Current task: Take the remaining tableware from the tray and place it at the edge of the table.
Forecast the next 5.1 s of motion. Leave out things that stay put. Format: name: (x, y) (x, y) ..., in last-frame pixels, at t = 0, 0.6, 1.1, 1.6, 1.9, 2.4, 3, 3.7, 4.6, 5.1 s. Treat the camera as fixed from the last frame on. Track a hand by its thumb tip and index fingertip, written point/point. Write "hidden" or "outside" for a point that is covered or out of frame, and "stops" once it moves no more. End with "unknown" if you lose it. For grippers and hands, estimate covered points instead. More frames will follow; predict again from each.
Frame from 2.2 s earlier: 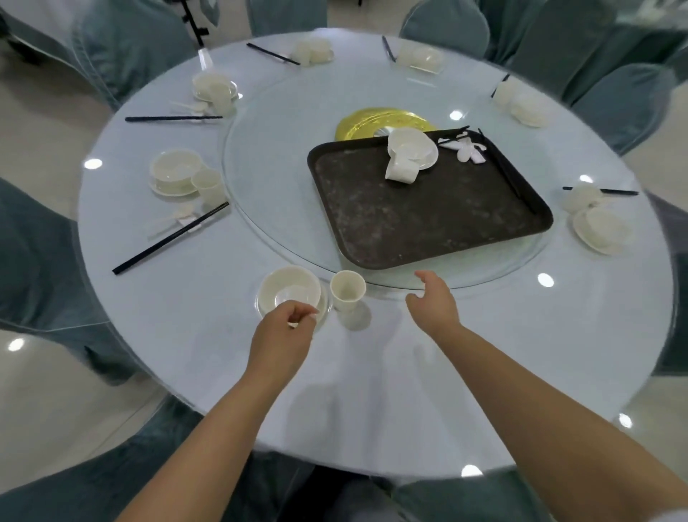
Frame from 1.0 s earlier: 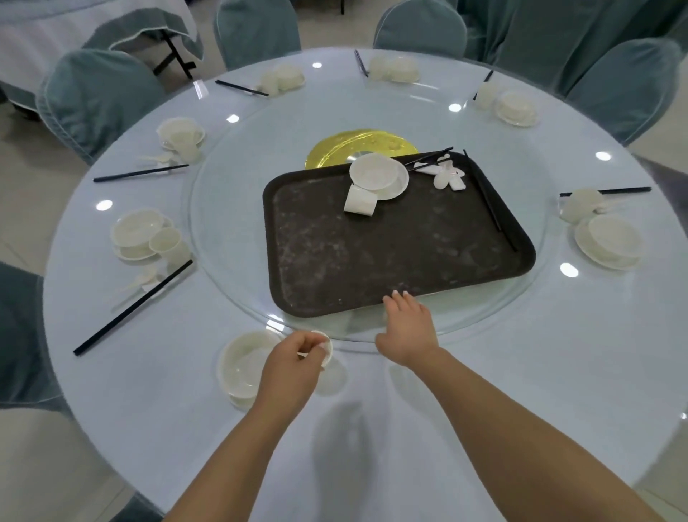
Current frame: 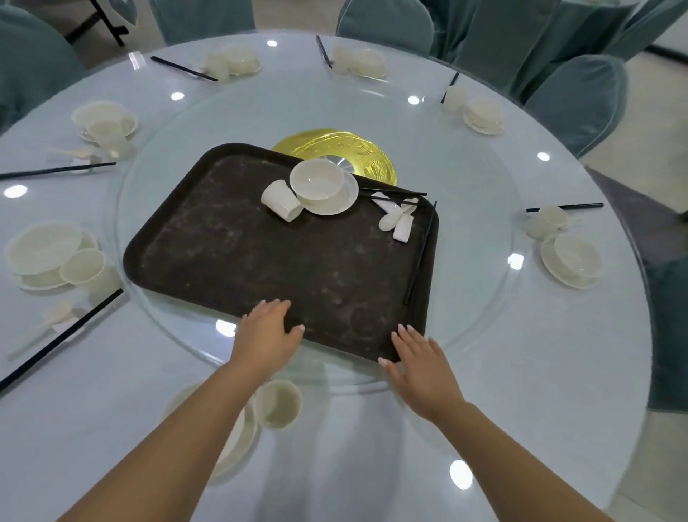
white chopstick rest: (403, 228) (403, 228) (390, 219) (369, 269) (346, 371) (278, 493) outside (292, 459) (300, 454) (300, 454)
pair of black chopsticks: (420, 256) (420, 256) (420, 256) (420, 256) (420, 256) (420, 256) (420, 256) (420, 256) (420, 256) (410, 269)
left hand: (300, 319)/(285, 294) (300, 321)/(258, 290) (299, 321)/(260, 288) (299, 319)/(260, 287) (281, 331)/(260, 307) (285, 486)/(287, 504) (285, 516)/(297, 506) (278, 471)/(290, 452) (273, 395)/(281, 395) (303, 363)/(305, 361)
right hand: (382, 355)/(393, 328) (393, 278)/(396, 267) (389, 239)/(405, 235) (390, 290)/(391, 283) (371, 384)/(361, 373) (307, 489)/(304, 484) (302, 480)/(301, 483) (319, 444)/(322, 448) (382, 323)/(382, 324) (393, 286)/(398, 291)

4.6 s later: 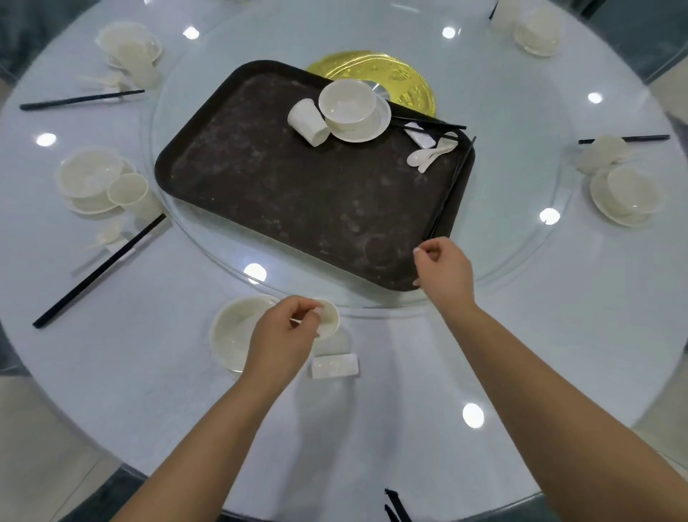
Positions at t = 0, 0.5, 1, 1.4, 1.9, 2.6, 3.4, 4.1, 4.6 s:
pair of black chopsticks: (445, 201) (448, 198) (444, 196) (433, 214) (403, 247) (348, 283) (365, 326) (355, 364) (355, 393)
left hand: (315, 306)/(322, 306) (342, 280)/(344, 279) (349, 290)/(353, 288) (344, 301)/(350, 301) (348, 302)/(357, 308) (338, 347)/(359, 364) (350, 399)/(367, 401) (343, 421)/(334, 401) (307, 412)/(309, 409)
right hand: (418, 248)/(418, 250) (429, 216)/(433, 222) (426, 217)/(427, 231) (418, 229)/(422, 241) (397, 260)/(405, 278) (335, 333)/(338, 363) (368, 298)/(361, 314) (347, 361)/(353, 377) (345, 398)/(355, 404)

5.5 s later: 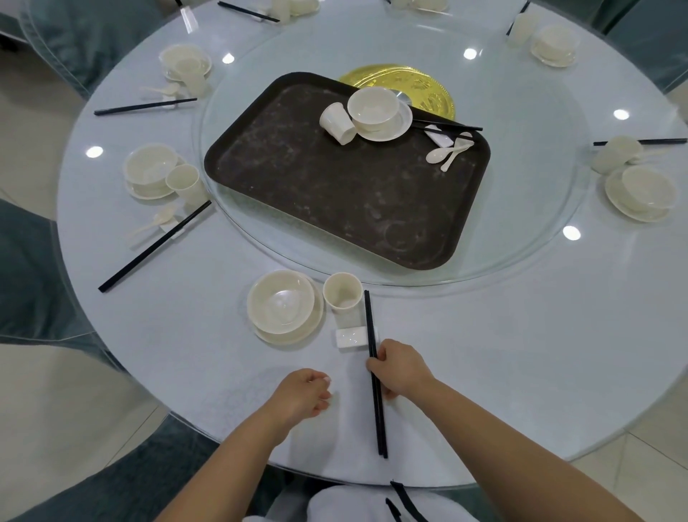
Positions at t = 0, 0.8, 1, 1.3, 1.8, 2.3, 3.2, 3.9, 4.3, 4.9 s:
white soup spoon: (443, 154) (443, 154) (443, 154) (443, 154) (442, 153) (430, 155) (343, 341) (353, 344) stops
left hand: (327, 378)/(329, 381) (351, 284)/(355, 292) (363, 242)/(367, 249) (371, 208)/(373, 214) (368, 217)/(372, 218) (374, 218)/(381, 217) (340, 369)/(353, 373) (349, 369)/(365, 359) (349, 370)/(365, 363) (327, 353)/(328, 343)
right hand: (375, 360)/(382, 366) (396, 270)/(403, 282) (422, 228)/(426, 241) (446, 188)/(446, 191) (458, 154)/(453, 142) (435, 159)/(438, 163) (342, 352)/(348, 364) (360, 355)/(360, 366) (359, 354)/(359, 367) (396, 300)/(391, 292)

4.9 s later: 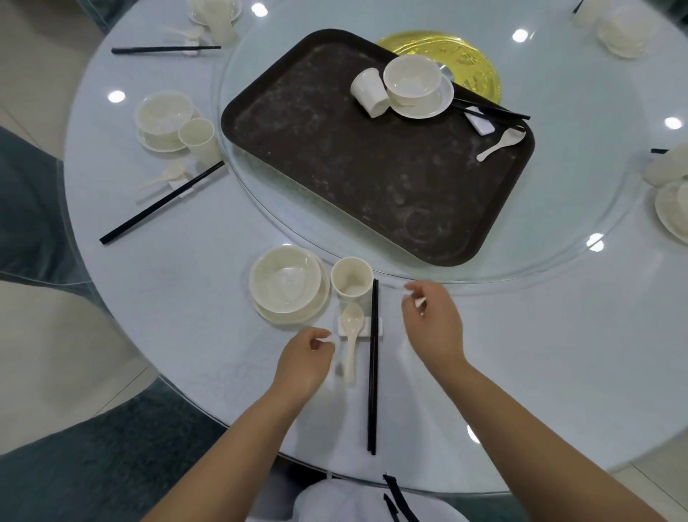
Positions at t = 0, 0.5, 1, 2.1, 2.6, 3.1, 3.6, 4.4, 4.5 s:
left hand: (327, 340)/(329, 329) (334, 293)/(341, 287) (354, 284)/(361, 281) outside outside outside outside outside outside
right hand: (407, 295)/(404, 286) (413, 281)/(426, 248) (424, 276)/(444, 250) outside outside outside outside outside outside

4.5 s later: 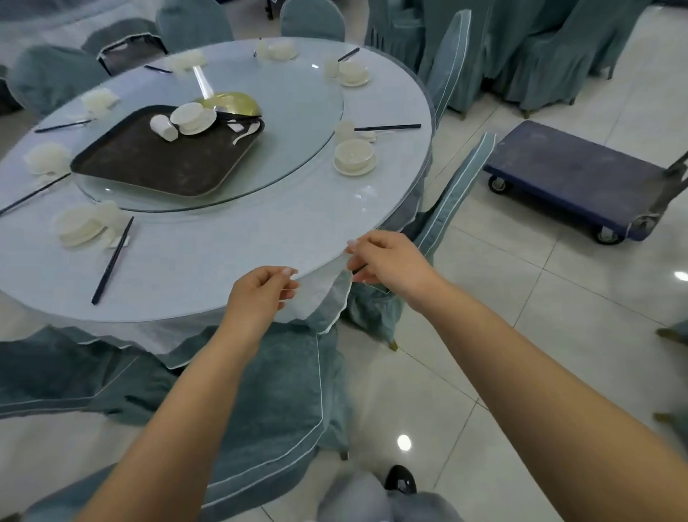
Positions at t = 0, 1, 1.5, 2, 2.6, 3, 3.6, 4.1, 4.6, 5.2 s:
dark brown tray: (170, 150) (170, 150) (170, 150) (170, 150) (170, 150) (170, 150) (170, 150) (207, 164) (217, 157) (219, 150)
glass turntable with gold center: (222, 114) (222, 114) (222, 114) (222, 114) (211, 107) (208, 99) (209, 86) (207, 93) stops
white bowl with saucer: (192, 116) (192, 116) (192, 116) (192, 116) (192, 116) (192, 116) (192, 116) (192, 116) (192, 116) (219, 117)
left hand: (283, 270)/(296, 271) (230, 189)/(240, 188) (228, 170)/(237, 170) (214, 156)/(221, 160) (204, 171)/(209, 174) (212, 165)/(214, 169) (226, 164)/(222, 167) (215, 170)/(179, 168) (232, 164)/(192, 170) (236, 159)/(197, 166)
right hand: (349, 240)/(345, 255) (257, 171)/(258, 185) (253, 149)/(254, 160) (253, 146)/(254, 157) (252, 187)/(254, 175) (267, 186)/(263, 171) (271, 142)/(279, 144) (243, 124)/(245, 129) (237, 120)/(239, 126) (245, 121)/(241, 121)

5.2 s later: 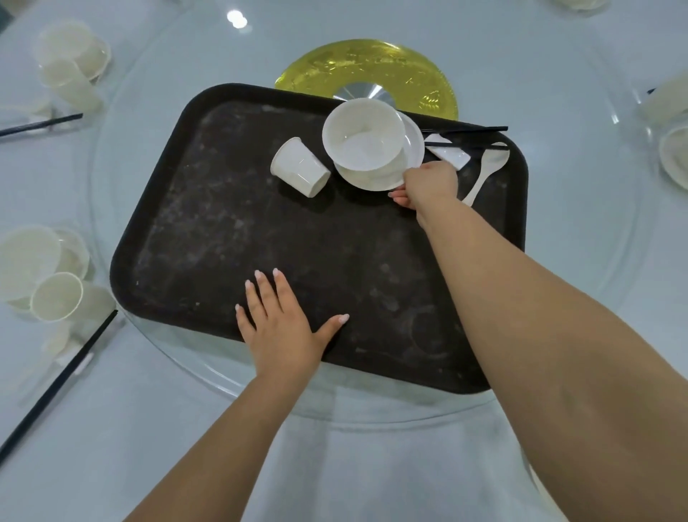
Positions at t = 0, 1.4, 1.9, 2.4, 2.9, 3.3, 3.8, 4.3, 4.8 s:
white bowl with saucer: (371, 141) outside outside (208, 496) (210, 467) stops
left hand: (344, 308)/(268, 267) outside/(185, 503) outside outside/(183, 470) (201, 496)/(173, 454) (180, 490)/(151, 464) (163, 407)/(142, 377) (257, 274)/(239, 250) (271, 229)/(260, 216)
right hand: (413, 183)/(407, 174) outside outside/(288, 485) (271, 509)/(270, 450) (250, 486)/(267, 442) (271, 472)/(271, 451) (310, 363)/(304, 370) (342, 263)/(338, 259) (286, 175)/(317, 138)

